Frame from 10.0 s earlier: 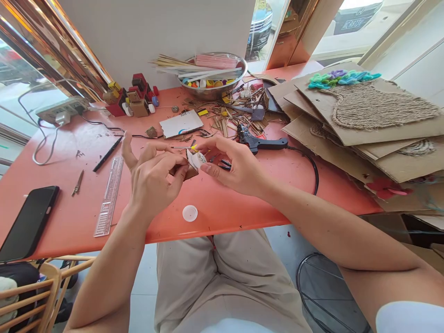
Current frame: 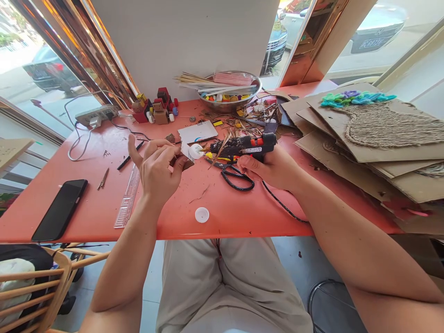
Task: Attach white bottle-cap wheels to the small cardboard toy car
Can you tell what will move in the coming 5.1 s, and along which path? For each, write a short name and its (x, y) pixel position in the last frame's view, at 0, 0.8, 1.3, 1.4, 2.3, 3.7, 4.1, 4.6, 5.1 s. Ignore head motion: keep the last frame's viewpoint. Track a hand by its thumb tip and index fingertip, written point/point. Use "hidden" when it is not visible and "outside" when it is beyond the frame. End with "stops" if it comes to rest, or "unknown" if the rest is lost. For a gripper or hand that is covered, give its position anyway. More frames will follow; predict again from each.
white bottle cap: (196, 151) (191, 148) (193, 149) (194, 150) (208, 159) (215, 168) (215, 166) (213, 167) (200, 163)
small cardboard toy car: (185, 157) (180, 155) (182, 156) (183, 157) (197, 163) (205, 169) (205, 168) (204, 168) (190, 166)
black hot glue gun: (248, 146) (264, 152) (266, 157) (266, 157) (269, 158) stops
left hand: (182, 155)/(181, 162) (178, 152)/(179, 157) (178, 153)/(180, 159) (180, 154)/(181, 161) (192, 160)/(195, 164) (201, 165)/(203, 172) (200, 163)/(202, 170) (199, 162)/(202, 169) (187, 161)/(191, 168)
right hand: (227, 157)/(242, 167) (263, 161)/(256, 152) (278, 165)/(261, 158) (278, 165)/(261, 159) (244, 156)/(230, 151) (211, 173)/(207, 165) (207, 177)/(205, 163) (209, 172)/(205, 164) (208, 172)/(198, 156)

